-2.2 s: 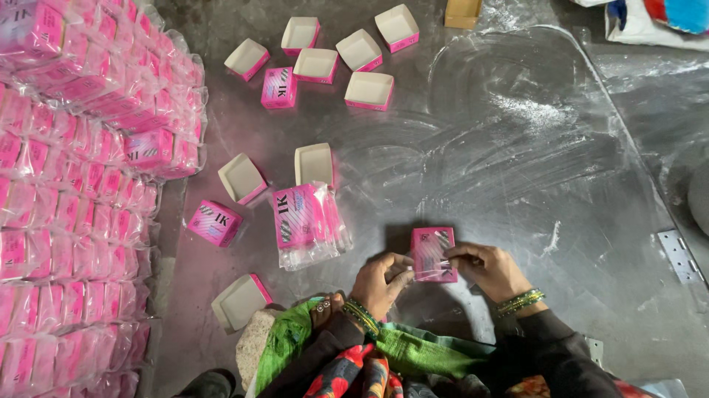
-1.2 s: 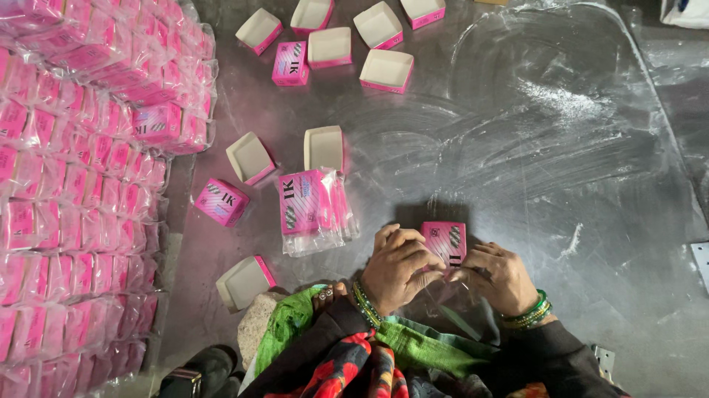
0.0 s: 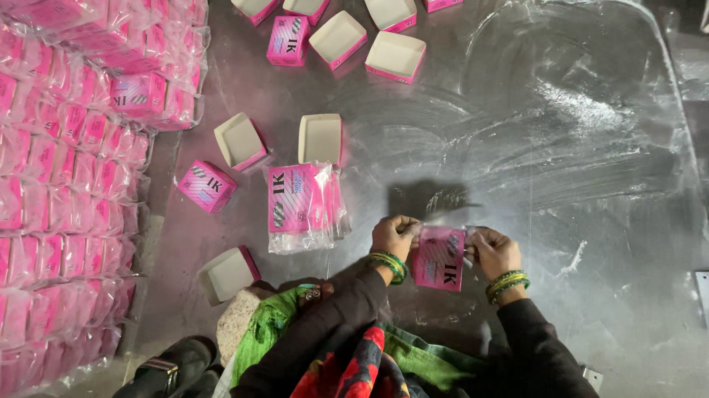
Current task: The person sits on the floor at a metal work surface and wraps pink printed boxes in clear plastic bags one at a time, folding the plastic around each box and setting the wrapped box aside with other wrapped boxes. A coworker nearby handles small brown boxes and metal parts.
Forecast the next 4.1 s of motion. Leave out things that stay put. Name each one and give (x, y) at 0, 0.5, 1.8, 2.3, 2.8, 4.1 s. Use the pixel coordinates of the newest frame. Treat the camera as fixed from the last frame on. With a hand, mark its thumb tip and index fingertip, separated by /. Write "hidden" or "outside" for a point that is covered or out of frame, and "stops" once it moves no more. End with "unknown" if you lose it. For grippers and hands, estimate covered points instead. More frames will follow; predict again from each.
pink printed IK box: (440, 259) (441, 259) (440, 283) (435, 262) (441, 256) (426, 232)
clear plastic bag: (442, 245) (445, 237) (443, 283) (440, 248) (443, 245) (426, 225)
left hand: (417, 225)/(418, 227) (416, 228)/(415, 226) (402, 281)/(401, 270) (409, 267)/(410, 263) (415, 260)/(413, 253) (407, 259)/(403, 251)
right hand: (474, 236)/(468, 236) (471, 240)/(469, 238) (456, 301)/(467, 283) (460, 281)/(459, 275) (471, 272)/(469, 268) (456, 260)/(459, 259)

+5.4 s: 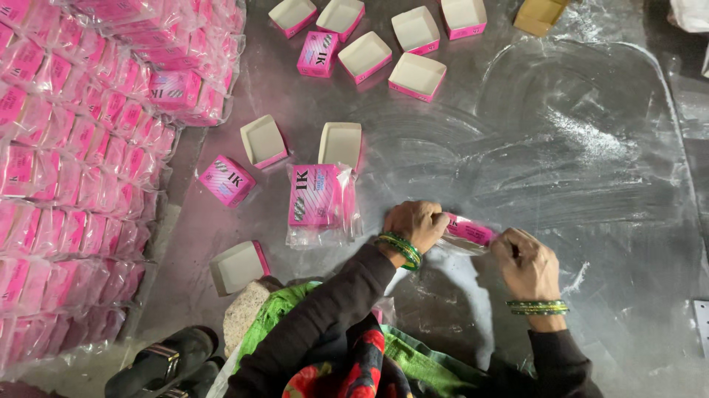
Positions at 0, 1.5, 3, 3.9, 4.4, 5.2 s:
pink printed IK box: (469, 232) (437, 269) (287, 200) stops
clear plastic bag: (468, 235) (437, 266) (287, 203) stops
pink printed IK box lid: (239, 268) (239, 268) (239, 268) (212, 243) (431, 299) (458, 284)
brown box of metal parts: hidden (469, 142) (453, 131) (435, 289) (424, 346) hidden
left hand: (439, 214)/(431, 223) (430, 276)/(420, 251) (280, 208)/(247, 181) (226, 242)/(219, 246) (416, 280)/(429, 286) (427, 262)/(442, 260)
right hand: (500, 242)/(499, 244) (447, 322)/(447, 320) (438, 136)/(489, 108) (439, 312)/(462, 251) (415, 353)/(459, 281) (434, 299)/(462, 264)

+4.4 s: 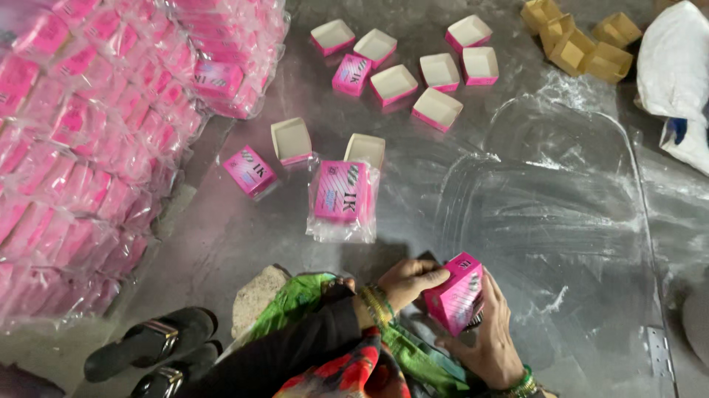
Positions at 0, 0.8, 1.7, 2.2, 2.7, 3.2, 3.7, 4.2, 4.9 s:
pink printed IK box lid: (455, 292) (461, 290) (435, 286) (445, 292) stops
clear plastic bag: hidden hidden hidden outside outside outside outside outside (464, 332)
left hand: (448, 272)/(456, 280) (438, 268)/(447, 270) (412, 268)/(412, 251) (416, 280)/(418, 263) (409, 276)/(410, 262) (402, 276)/(405, 264) (399, 281)/(405, 269) (399, 283)/(404, 274) (470, 324)/(487, 279)
right hand: (440, 337)/(492, 272) (444, 301)/(474, 271) (449, 285)/(477, 278) outside outside outside outside outside (476, 310)/(470, 303)

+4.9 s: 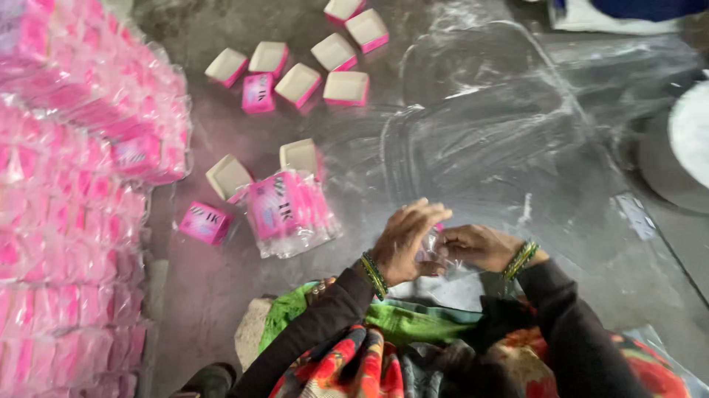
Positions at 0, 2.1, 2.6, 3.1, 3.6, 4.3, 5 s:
pink printed IK box lid: (433, 238) (433, 238) (433, 238) (433, 238) (424, 229) (425, 240) (417, 250)
clear plastic bag: (445, 274) (420, 228) (436, 253) (440, 225) (437, 222) (431, 239) (424, 253)
left hand: (441, 265)/(438, 217) (419, 224)/(421, 225) (396, 218)/(401, 219) (409, 219)/(405, 221) (408, 212)/(404, 216) (396, 238)/(400, 239) (392, 251)/(395, 248)

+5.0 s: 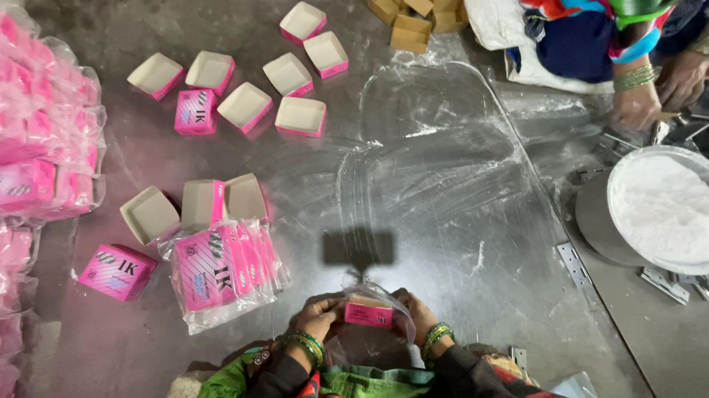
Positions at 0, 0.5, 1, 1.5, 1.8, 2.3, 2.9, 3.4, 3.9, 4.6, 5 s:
pink printed IK box lid: (370, 311) (375, 301) (376, 282) (375, 279) (376, 276) (376, 277) (375, 278) (387, 251) (380, 267) (376, 268) (385, 265)
clear plastic bag: (377, 310) (378, 298) (388, 265) (388, 259) (388, 258) (387, 259) (385, 263) (393, 252) (385, 260) (384, 266) (392, 262)
left hand: (342, 306)/(346, 302) (348, 290)/(349, 289) (358, 281)/(353, 277) (347, 287)/(352, 277) (361, 290)/(355, 281) (351, 276)/(351, 275) (349, 285)/(349, 279) (367, 236)/(364, 244) (361, 270)/(355, 275) (358, 298)/(363, 280) (383, 270)/(372, 256)
right hand: (392, 320)/(395, 307) (391, 307)/(395, 288) (398, 298)/(403, 290) (397, 303)/(403, 294) (397, 300)/(402, 297) (395, 297)/(398, 297) (398, 300)/(401, 301) (424, 253)/(419, 256) (401, 288)/(401, 286) (385, 302)/(394, 294) (398, 303)/(402, 298)

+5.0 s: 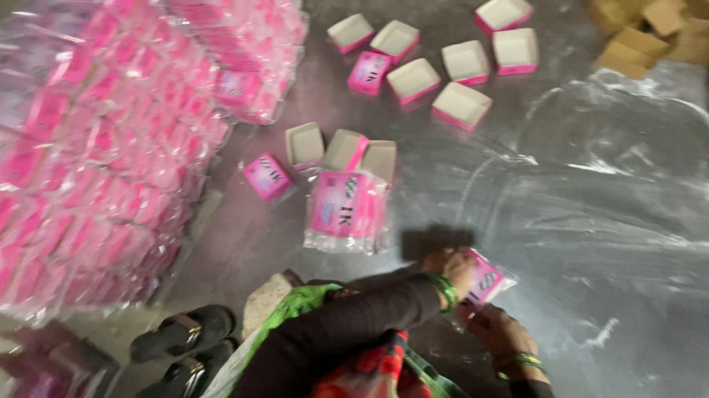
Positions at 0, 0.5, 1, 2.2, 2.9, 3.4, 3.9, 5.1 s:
pink printed IK box: (336, 203) (336, 203) (336, 203) (336, 203) (313, 175) hidden hidden hidden
clear plastic bag: (336, 209) (336, 209) (336, 209) (336, 209) (314, 181) hidden hidden hidden
pink printed IK box lid: (480, 280) (484, 256) (286, 109) hidden hidden hidden hidden hidden
clear plastic bag: (484, 282) (487, 257) (288, 108) hidden hidden hidden hidden hidden
plastic-wrapped pink IK box: hidden hidden hidden hidden (360, 208) (360, 208) (360, 208) (210, 75)
left hand: (471, 285)/(466, 267) (497, 261)/(470, 219) (297, 108)/(263, 88) unknown
right hand: (471, 324)/(477, 321) (499, 320)/(503, 312) (486, 296)/(490, 290) (445, 257)/(446, 256) (487, 280)/(488, 281) (451, 271)/(451, 267) (447, 284)/(446, 281) (444, 288)/(441, 276)

